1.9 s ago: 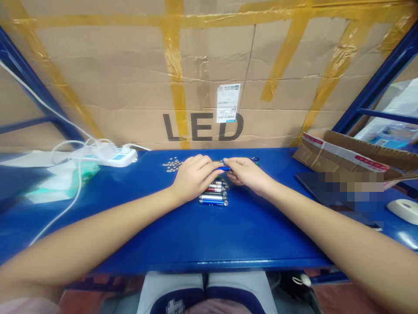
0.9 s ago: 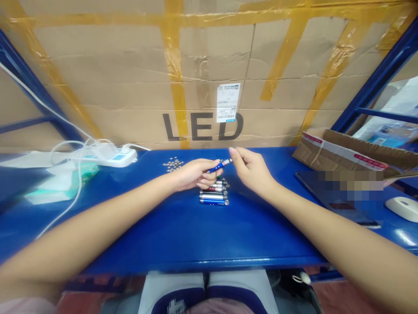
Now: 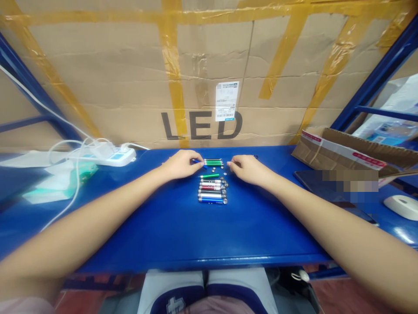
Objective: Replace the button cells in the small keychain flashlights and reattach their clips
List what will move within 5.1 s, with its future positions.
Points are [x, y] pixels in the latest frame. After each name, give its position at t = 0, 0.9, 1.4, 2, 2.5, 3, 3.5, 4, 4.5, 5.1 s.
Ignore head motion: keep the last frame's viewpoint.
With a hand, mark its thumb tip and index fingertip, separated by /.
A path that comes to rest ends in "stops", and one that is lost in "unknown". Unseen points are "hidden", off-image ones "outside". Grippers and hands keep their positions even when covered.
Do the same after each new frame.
blue keychain flashlight: [197, 161] [204, 163] hidden hidden hidden hidden hidden hidden hidden [209, 171]
left hand: [204, 164]/[205, 165] [209, 168]/[210, 168] [217, 171]/[217, 167] [216, 173]/[215, 169] [215, 171]/[219, 170] [217, 170]/[220, 170] [220, 170]/[222, 170] [217, 171]/[221, 168] [218, 171]/[218, 171] [183, 160]/[181, 159]
right hand: [229, 164]/[233, 171] [228, 172]/[225, 173] [226, 167]/[225, 168] [225, 168]/[222, 168] [226, 169]/[226, 169] [227, 169]/[226, 169] [229, 165]/[228, 164] [229, 164]/[227, 164] [229, 165]/[228, 166] [228, 167]/[226, 168]

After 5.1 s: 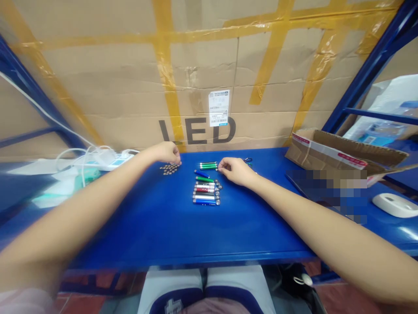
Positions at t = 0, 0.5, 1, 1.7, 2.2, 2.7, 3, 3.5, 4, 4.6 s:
left hand: [179, 165]/[178, 163] [196, 162]/[196, 162] [221, 173]/[224, 173] [186, 161]/[186, 162] [215, 170]/[212, 171] [180, 163]/[181, 164] [183, 166]/[186, 165] [198, 172]/[198, 174] [203, 171]/[205, 173] [209, 170]/[210, 169]
right hand: [221, 170]/[220, 171] [221, 169]/[219, 171] [228, 159]/[226, 160] [213, 168]/[214, 170] [213, 167]/[217, 165] [221, 170]/[217, 169] [221, 171]/[217, 169] [220, 174]/[219, 175] [219, 172]/[218, 173] [210, 171]/[210, 169]

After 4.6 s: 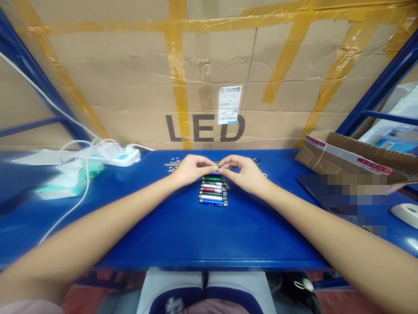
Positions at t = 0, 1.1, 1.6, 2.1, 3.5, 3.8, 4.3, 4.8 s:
left hand: [218, 169]/[218, 168] [209, 166]/[210, 167] [215, 173]/[216, 175] [209, 167]/[214, 166] [204, 171]/[208, 170] [205, 172]/[209, 170] [216, 169]/[216, 166] [222, 171]/[222, 166]
right hand: [219, 170]/[219, 168] [236, 176]/[232, 176] [226, 170]/[224, 166] [225, 170]/[223, 167] [230, 171]/[226, 171] [229, 172]/[227, 172] [227, 168]/[226, 168] [221, 159]/[232, 171]

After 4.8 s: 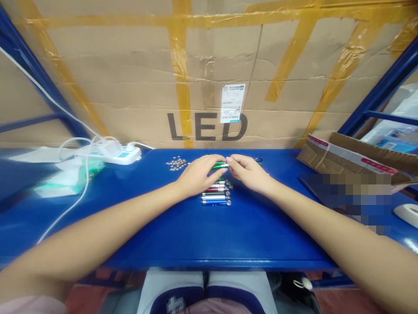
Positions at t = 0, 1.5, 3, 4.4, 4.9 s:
green keychain flashlight: [220, 166] [194, 158] [204, 164] hidden [205, 166]
left hand: [225, 170]/[226, 165] [195, 154]/[198, 159] [208, 167]/[211, 166] [207, 172]/[210, 174] [203, 173]/[205, 175]
right hand: [225, 157]/[236, 170] [229, 167]/[232, 174] [226, 172]/[221, 174] [231, 168]/[224, 171] [232, 169]/[225, 172]

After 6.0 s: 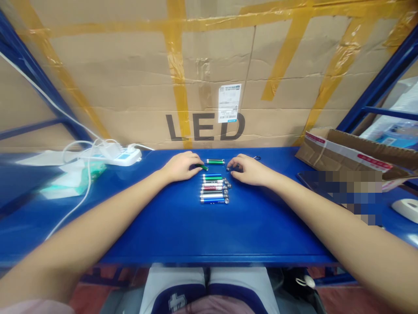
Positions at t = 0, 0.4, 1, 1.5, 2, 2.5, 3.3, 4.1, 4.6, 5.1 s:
green keychain flashlight: [201, 167] [212, 172] stops
green keychain flashlight: [216, 162] [216, 162] [216, 162] [213, 162] [211, 162] [212, 160] [214, 162] [209, 165] [190, 159] [178, 155]
left hand: [202, 168]/[205, 165] [207, 170]/[211, 169] [204, 166]/[210, 165] [199, 162]/[205, 160] [199, 163]/[206, 161] [206, 160]/[209, 154] [218, 163]/[220, 167] [214, 160]/[207, 169] [190, 144]/[183, 154] [185, 161]/[181, 161]
right hand: [233, 172]/[227, 169] [229, 172]/[226, 171] [227, 166]/[225, 162] [225, 165]/[223, 163] [222, 163]/[222, 160] [220, 162]/[220, 162] [218, 153]/[224, 166] [221, 153]/[227, 164] [236, 137]/[238, 154] [235, 138]/[237, 154]

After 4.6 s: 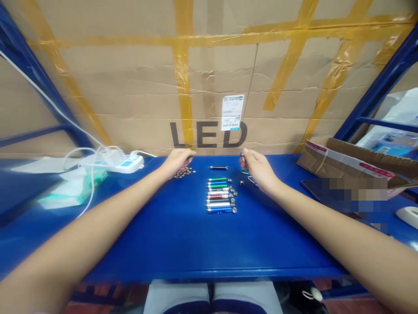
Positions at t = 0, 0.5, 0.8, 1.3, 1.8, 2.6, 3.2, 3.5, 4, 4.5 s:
green keychain flashlight: [196, 167] [183, 163] [182, 162] [206, 170] [219, 177] [218, 178] [218, 178] [218, 178] [218, 178] hidden
left hand: [195, 152]/[188, 161] [189, 168]/[185, 169] [187, 163]/[185, 166] [210, 169]/[215, 168] [215, 175]/[221, 174] [212, 172]/[216, 170] [212, 171]/[216, 172] [211, 169]/[214, 164] [220, 174]/[219, 174] [227, 169]/[223, 181]
right hand: [243, 145]/[244, 162] [241, 146]/[243, 162] [241, 147]/[243, 163] [232, 167]/[237, 176] [231, 170]/[230, 173] [228, 171]/[223, 171] [225, 176]/[226, 175] [226, 170]/[227, 169] [223, 163]/[230, 175] [224, 162]/[233, 176]

